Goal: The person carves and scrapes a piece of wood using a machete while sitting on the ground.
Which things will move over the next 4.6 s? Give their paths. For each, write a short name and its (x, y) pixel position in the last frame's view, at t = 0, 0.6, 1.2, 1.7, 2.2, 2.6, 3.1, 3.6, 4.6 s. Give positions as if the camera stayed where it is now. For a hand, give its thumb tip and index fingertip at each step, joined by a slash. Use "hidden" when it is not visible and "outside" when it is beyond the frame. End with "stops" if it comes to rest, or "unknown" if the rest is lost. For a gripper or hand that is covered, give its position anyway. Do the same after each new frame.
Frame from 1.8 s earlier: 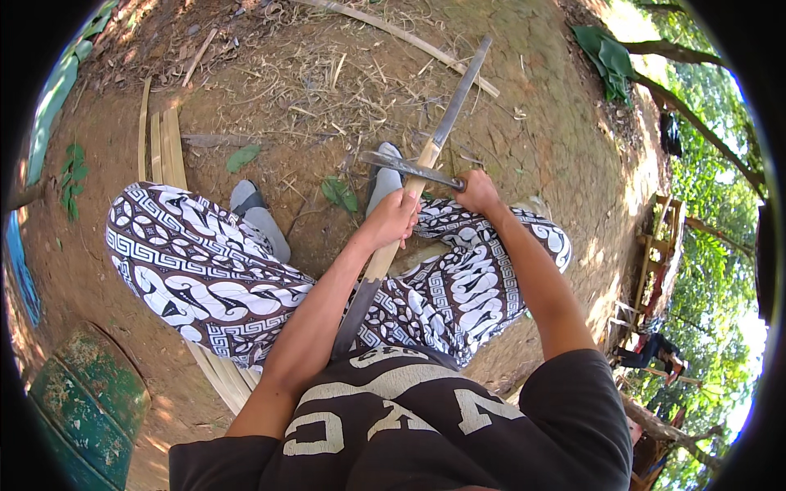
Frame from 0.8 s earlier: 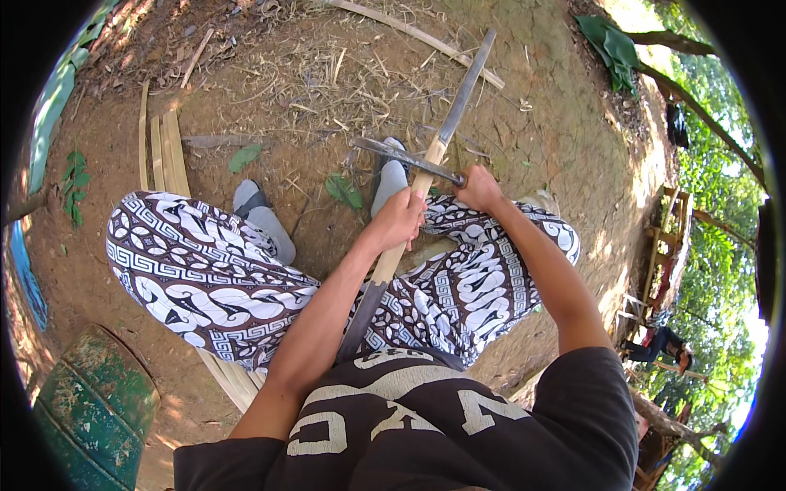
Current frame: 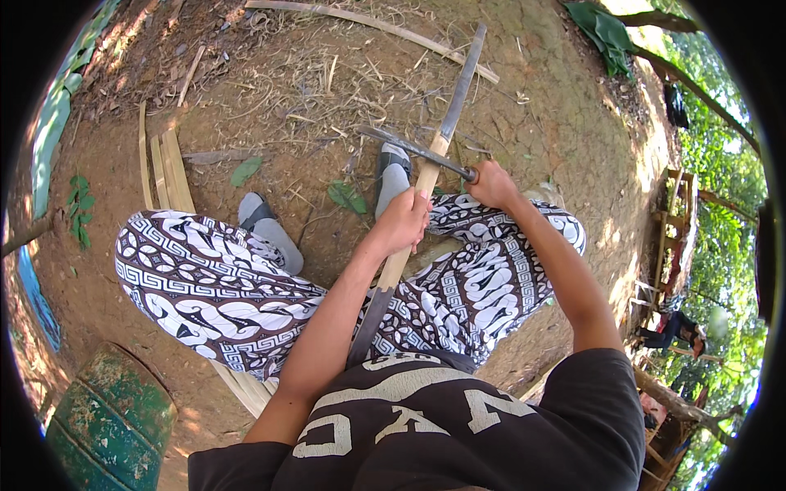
machete: (426, 153) (431, 139) (438, 116) (418, 122) (391, 136) (349, 162) (352, 174) (328, 181) (333, 201)
bamboo strip with dark ends: (425, 180) (422, 181) (415, 174) (412, 171) (348, 226) (349, 223) (363, 207) (354, 204) (344, 209)
left hand: (426, 190)/(429, 210) (423, 185)/(427, 204) (413, 184)/(419, 204) (411, 173)/(423, 187) (339, 263)/(351, 275) (351, 232)/(358, 247) (372, 208)/(378, 213) (353, 202)/(369, 215) (345, 211)/(358, 223)
right hand: (471, 182)/(475, 183) (472, 169)/(475, 170) (462, 146)/(466, 155) (460, 154)/(467, 158) (440, 190)/(450, 190) (401, 206)/(406, 205) (408, 212)/(415, 210) (390, 203)/(395, 202) (384, 194)/(390, 192)

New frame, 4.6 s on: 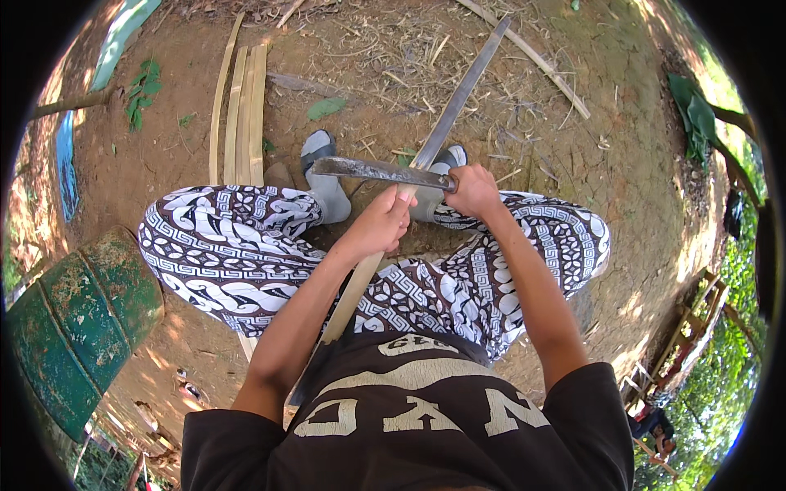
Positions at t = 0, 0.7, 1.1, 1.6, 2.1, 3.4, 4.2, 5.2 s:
machete: (395, 174) (395, 158) (397, 164) (465, 107) (399, 150) (389, 162) (400, 149) (402, 150)
bamboo strip with dark ends: (407, 189) (408, 184) (416, 188) (407, 179) (412, 179) (406, 181) (412, 176) (414, 174)
right hand: (449, 188)/(455, 187) (447, 188)/(452, 189) (451, 196)/(454, 198) (504, 159)/(508, 164) (454, 194)/(460, 196) (447, 197)/(452, 197) (457, 197)/(465, 200) (457, 193)/(463, 195)

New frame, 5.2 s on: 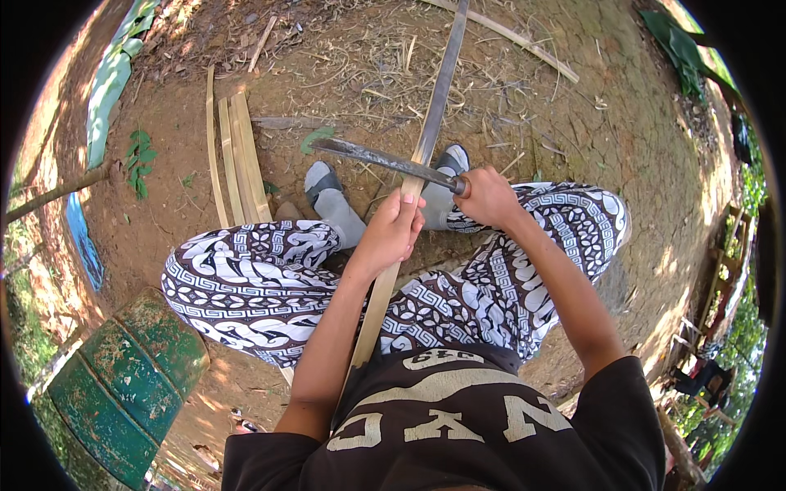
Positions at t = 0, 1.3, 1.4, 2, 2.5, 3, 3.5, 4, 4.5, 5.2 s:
machete: (398, 164) (434, 109) (405, 145) (498, 93) (607, 121) (639, 281) (609, 301) (583, 285) (586, 278) (589, 275)
bamboo strip with dark ends: (411, 188) (409, 194) (408, 191) (410, 199) (493, 182) (602, 299) (582, 322) (575, 308) stops
left hand: (411, 194)/(423, 208) (413, 204)/(420, 214) (409, 204)/(417, 216) (406, 209)/(413, 225) (494, 196)/(494, 209) (597, 311)/(583, 316) (578, 330)/(564, 333) (572, 314)/(558, 319) stops
right hand: (461, 194)/(468, 194) (482, 150)/(487, 154) (465, 175)/(470, 179) (502, 131)/(505, 138) (567, 175)/(569, 189) (597, 313)/(590, 330) (571, 336)/(562, 340) (557, 336)/(552, 340) (558, 332)/(553, 337) (559, 329)/(555, 334)

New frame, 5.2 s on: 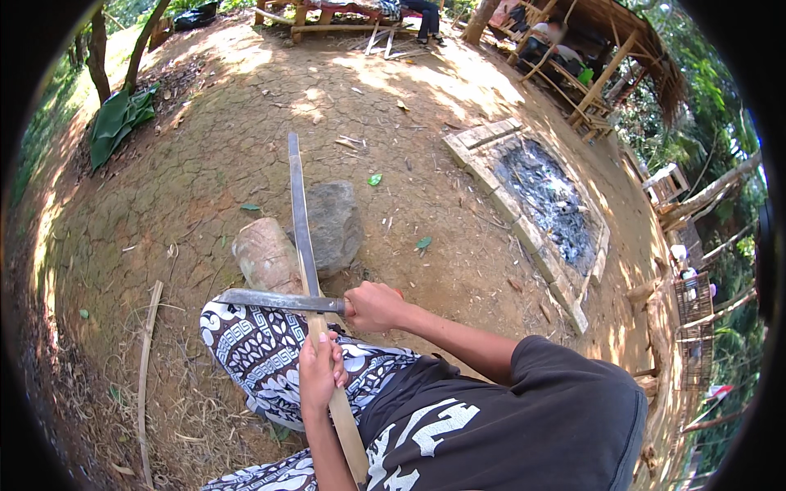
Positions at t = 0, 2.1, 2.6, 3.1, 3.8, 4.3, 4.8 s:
machete: (292, 302) (229, 355) (227, 358) (222, 376) (222, 376) (230, 361) (223, 388)
bamboo strip with dark ends: (317, 327) (240, 376) (240, 379) (236, 395) (237, 394) (249, 378) (241, 401)
left hand: (322, 334)/(334, 337) (249, 384)/(261, 380) (249, 386)/(261, 381) (242, 400)/(252, 394) (246, 396)/(256, 391) (256, 383)/(268, 378) (246, 405)/(258, 400)
right hand: (353, 314)/(361, 312) (287, 351)/(294, 346) (286, 353)/(293, 349) (274, 370)/(278, 365) (277, 375)/(280, 365) (288, 359)/(293, 353) (271, 380)/(273, 371)

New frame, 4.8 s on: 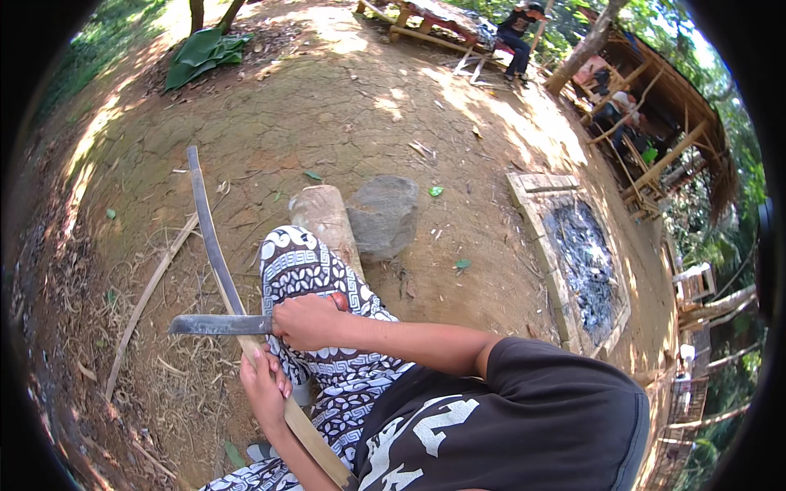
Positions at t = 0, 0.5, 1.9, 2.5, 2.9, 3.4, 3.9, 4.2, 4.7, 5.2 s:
machete: (236, 325) (228, 374) (259, 422) (260, 420) (258, 422) (239, 408) (260, 415) (233, 406) (240, 408) (256, 427)
bamboo strip with dark ends: (249, 344) (247, 394) (262, 420) (264, 418) (262, 418) (259, 419) (259, 422) stops
left hand: (254, 349)/(266, 349) (255, 397)/(266, 392) (266, 423)/(279, 416) (267, 420)/(279, 414) (265, 421)/(278, 414) (263, 421)/(276, 416) (263, 424)/(278, 418) (265, 425)/(279, 420) (260, 428)/(274, 419) (256, 429)/(270, 419)
right hand: (288, 334)/(293, 327) (264, 357)/(268, 347) (263, 381)/(261, 373) (256, 368)/(256, 360) (257, 375)/(256, 368) (257, 372)/(257, 365) (255, 365)/(254, 359) (242, 361)/(243, 354) (258, 369)/(260, 361) (276, 391)/(276, 382)

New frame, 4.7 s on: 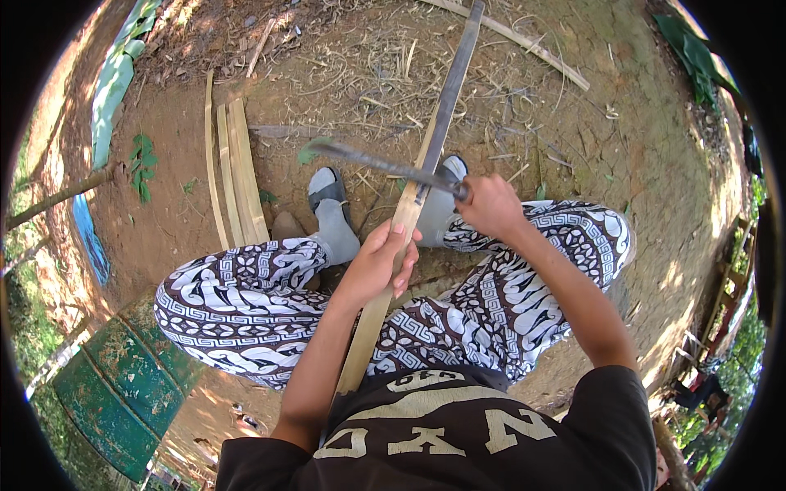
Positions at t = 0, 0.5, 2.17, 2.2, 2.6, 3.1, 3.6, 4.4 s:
machete: (400, 169) (385, 199) (393, 192) (392, 189) (386, 193) (380, 208) (528, 98) (392, 186)
right hand: (464, 196)/(473, 196) (447, 229)/(456, 225) (454, 221)/(464, 222) (453, 221)/(462, 222) (443, 222)/(451, 223) (442, 213)/(447, 205) (522, 157)/(526, 167) (447, 227)/(455, 229)

